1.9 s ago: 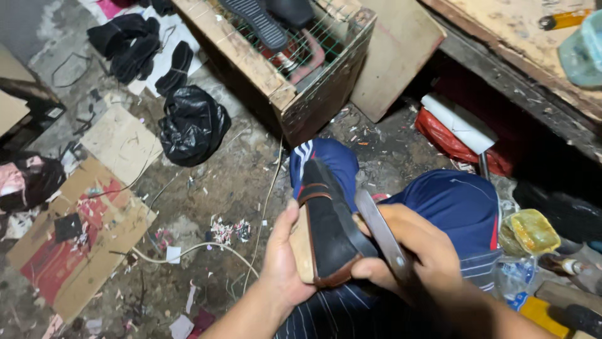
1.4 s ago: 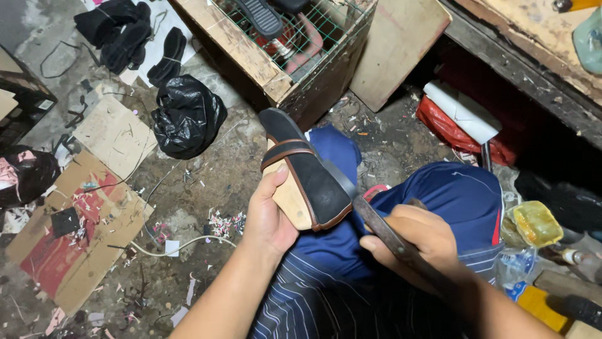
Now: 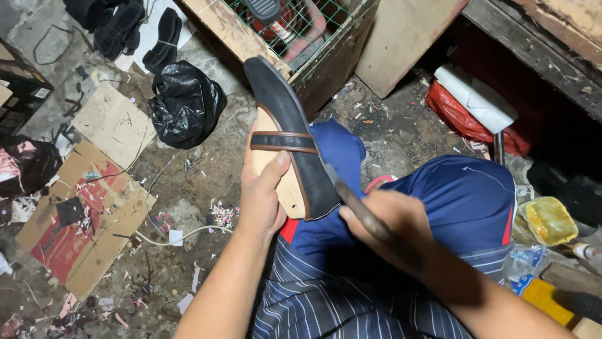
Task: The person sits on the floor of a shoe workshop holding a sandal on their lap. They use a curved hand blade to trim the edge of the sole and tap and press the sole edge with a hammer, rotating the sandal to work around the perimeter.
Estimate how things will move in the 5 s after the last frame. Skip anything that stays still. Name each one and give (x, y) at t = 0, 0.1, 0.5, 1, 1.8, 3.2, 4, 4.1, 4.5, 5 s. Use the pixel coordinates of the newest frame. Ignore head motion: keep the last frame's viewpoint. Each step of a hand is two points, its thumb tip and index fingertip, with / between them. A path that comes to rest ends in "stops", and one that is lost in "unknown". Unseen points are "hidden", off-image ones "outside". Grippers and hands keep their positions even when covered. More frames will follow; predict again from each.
black shoe with brown-trimmed strap on a wooden last: (287, 143) (290, 143) (287, 152) (287, 150) (285, 146) (285, 153) (284, 164) (283, 167) (280, 173) (276, 176)
cobbler's hammer with curved metal head and wooden handle: (374, 224) (369, 207) (366, 235) (374, 228) (390, 217) (393, 214) (374, 233) (376, 238) (363, 229) (361, 231)
left hand: (287, 156)/(270, 116) (291, 155)/(274, 117) (274, 148)/(276, 132) (273, 145)/(273, 125) (275, 150)/(263, 123) (275, 172)/(273, 140) (275, 123)/(267, 129) (264, 126)/(262, 132) (255, 132)/(267, 148) (251, 132)/(268, 150)
right hand: (341, 215)/(352, 214) (338, 203)/(352, 207) (340, 219)/(358, 225) (345, 218)/(364, 221) (362, 216)/(379, 211) (360, 212)/(370, 215) (351, 220)/(367, 223) (352, 226)/(367, 228) (337, 219)/(357, 224) (338, 220)/(356, 223)

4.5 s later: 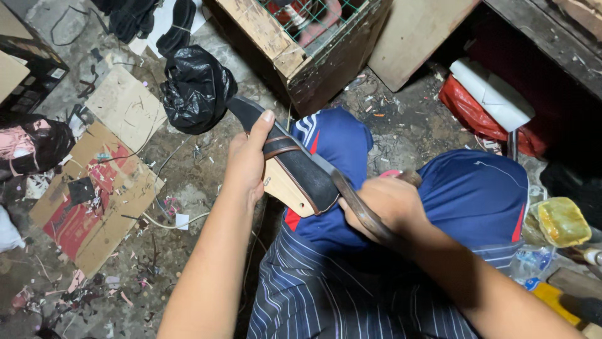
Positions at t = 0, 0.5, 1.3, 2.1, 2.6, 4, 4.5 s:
black shoe with brown-trimmed strap on a wooden last: (289, 158) (285, 161) (394, 228) (389, 233) (390, 232) (394, 226) (375, 200)
cobbler's hammer with curved metal head and wooden handle: (370, 218) (367, 219) (472, 329) (456, 328) (455, 327) (459, 311) (479, 281)
left hand: (266, 114)/(277, 132) (262, 116)/(278, 135) (403, 174)/(407, 203) (406, 186)/(399, 195) (407, 185)/(398, 191) (409, 186)/(396, 166) (352, 142)/(355, 127)
right hand: (344, 207)/(364, 213) (345, 208)/(363, 211) (446, 314)/(470, 326) (431, 305)/(450, 316) (436, 317)/(451, 322) (449, 306)/(442, 302) (440, 266)/(445, 240)

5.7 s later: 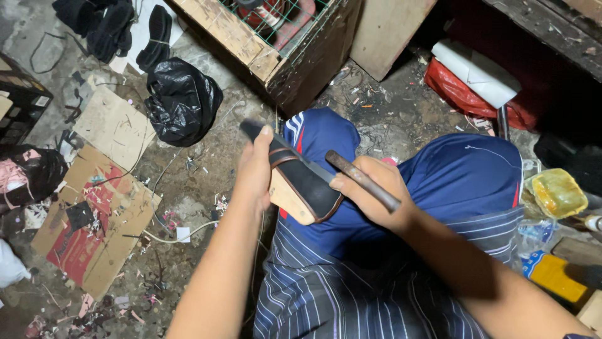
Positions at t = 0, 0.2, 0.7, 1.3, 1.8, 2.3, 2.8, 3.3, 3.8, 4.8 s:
black shoe with brown-trimmed strap on a wooden last: (293, 175) (296, 153) (367, 170) (386, 188) (381, 173) (315, 195) (322, 192) stops
cobbler's hammer with curved metal head and wooden handle: (363, 181) (374, 182) (498, 239) (469, 281) (510, 241) (384, 232) (407, 195) (405, 194) (383, 211) (384, 226)
left hand: (266, 128)/(275, 134) (270, 121)/(283, 126) (358, 175)/(380, 164) (379, 182)/(396, 182) (370, 201)/(384, 181) (302, 133)/(290, 118) (295, 130)/(290, 131) (299, 127)/(295, 127) (301, 125)/(301, 128) (311, 125)/(309, 132)
right hand: (337, 186)/(347, 185) (350, 183)/(354, 177) (446, 233)/(464, 234) (435, 266)/(453, 270) (437, 244)/(457, 221) (368, 247)/(370, 221) (376, 211)/(378, 207) (371, 206)/(382, 208) (357, 208)/(373, 210) (362, 220)/(377, 218)

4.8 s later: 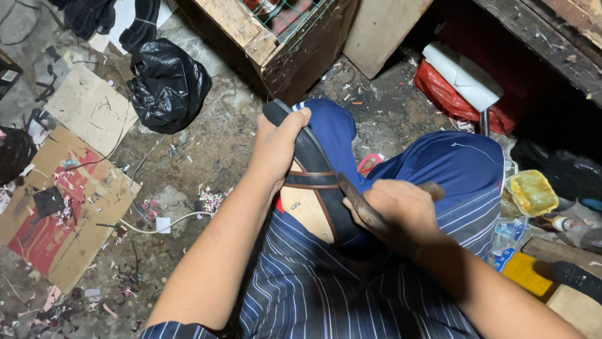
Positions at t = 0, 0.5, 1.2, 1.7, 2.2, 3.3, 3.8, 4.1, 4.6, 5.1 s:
black shoe with brown-trimmed strap on a wooden last: (315, 179) (315, 179) (317, 181) (315, 180) (310, 180) (313, 182) (321, 190) (330, 192) (325, 192) (323, 185)
cobbler's hammer with curved metal head and wooden handle: (373, 217) (380, 225) (384, 225) (395, 242) (397, 242) (376, 205) (378, 220) (376, 184) (406, 188) (399, 175)
left hand: (304, 113)/(301, 120) (307, 115)/(303, 122) (310, 117)/(305, 122) (302, 115)/(300, 116) (294, 116)/(293, 115) (302, 119)/(298, 121) (299, 108)/(303, 109) (316, 111)/(315, 111) (293, 112)/(304, 114) (287, 104)/(302, 111)
right hand: (351, 210)/(366, 208) (356, 213)/(360, 200) (359, 219)/(372, 219) (371, 237)/(381, 236) (368, 229)/(377, 233) (347, 201)/(363, 203) (352, 212)/(371, 221) (347, 171)/(356, 171) (394, 210)/(392, 188) (361, 190)/(367, 185)

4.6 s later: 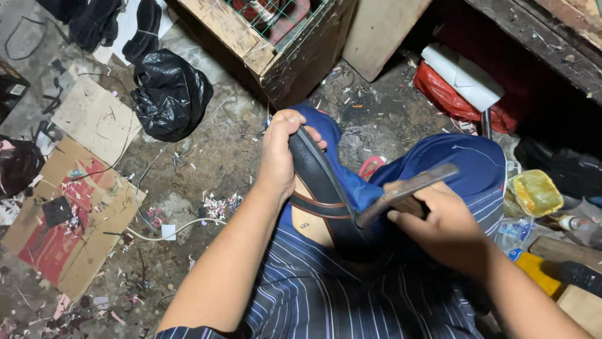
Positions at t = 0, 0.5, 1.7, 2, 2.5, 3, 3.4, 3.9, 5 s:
black shoe with brown-trimmed strap on a wooden last: (325, 198) (324, 190) (334, 181) (329, 189) (331, 190) (329, 189) (326, 191) (326, 190) (339, 196)
cobbler's hammer with curved metal head and wooden handle: (406, 192) (399, 178) (365, 70) (420, 154) (395, 182) (382, 180) (360, 170) (372, 185) (464, 210)
left hand: (292, 119)/(303, 120) (285, 112)/(301, 118) (308, 107)/(323, 114) (306, 105)/(323, 121) (304, 91)/(325, 126) (301, 93)/(322, 126) (305, 95)/(323, 126) (302, 96)/(320, 128) (289, 109)/(343, 158)
right hand: (395, 214)/(392, 192) (362, 194)/(367, 190) (338, 97)/(345, 95) (403, 162)/(389, 130) (365, 186)/(366, 151) (354, 177)/(352, 146) (340, 165)/(337, 135) (352, 176)/(343, 145) (405, 204)/(416, 146)

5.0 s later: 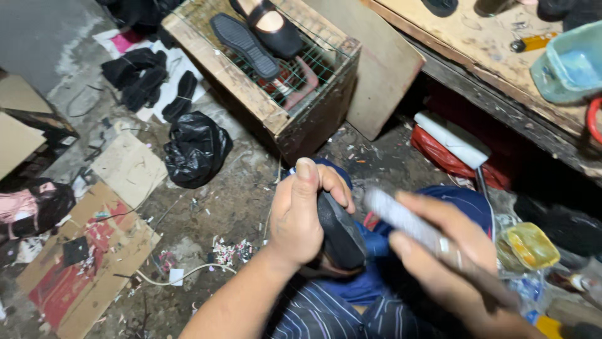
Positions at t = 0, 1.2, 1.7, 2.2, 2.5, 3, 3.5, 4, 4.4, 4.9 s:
black shoe with brown-trimmed strap on a wooden last: (337, 231) (307, 190) (298, 188) (295, 193) (293, 191) (291, 188) (293, 189) (295, 186) stops
cobbler's hammer with curved metal head and wooden handle: (440, 247) (359, 186) (366, 221) (361, 210) (358, 209) (366, 216) (365, 206) (378, 205) (376, 207) (356, 208)
left hand: (300, 164)/(341, 202) (267, 134)/(305, 161) (250, 118)/(290, 147) (256, 117)/(289, 148) (253, 117)/(286, 147) (252, 118)/(285, 148) (258, 121)/(289, 152) (261, 118)/(291, 151) (260, 117)/(292, 149) (262, 112)/(293, 144)
right hand: (392, 242)/(399, 195) (326, 197)/(348, 147) (331, 215)/(343, 176) (329, 212)/(333, 180) (323, 208)/(328, 178) (327, 206)/(332, 175) (330, 208)/(330, 178) (339, 202)/(340, 174) (337, 201)/(338, 172) (322, 199)/(328, 168)

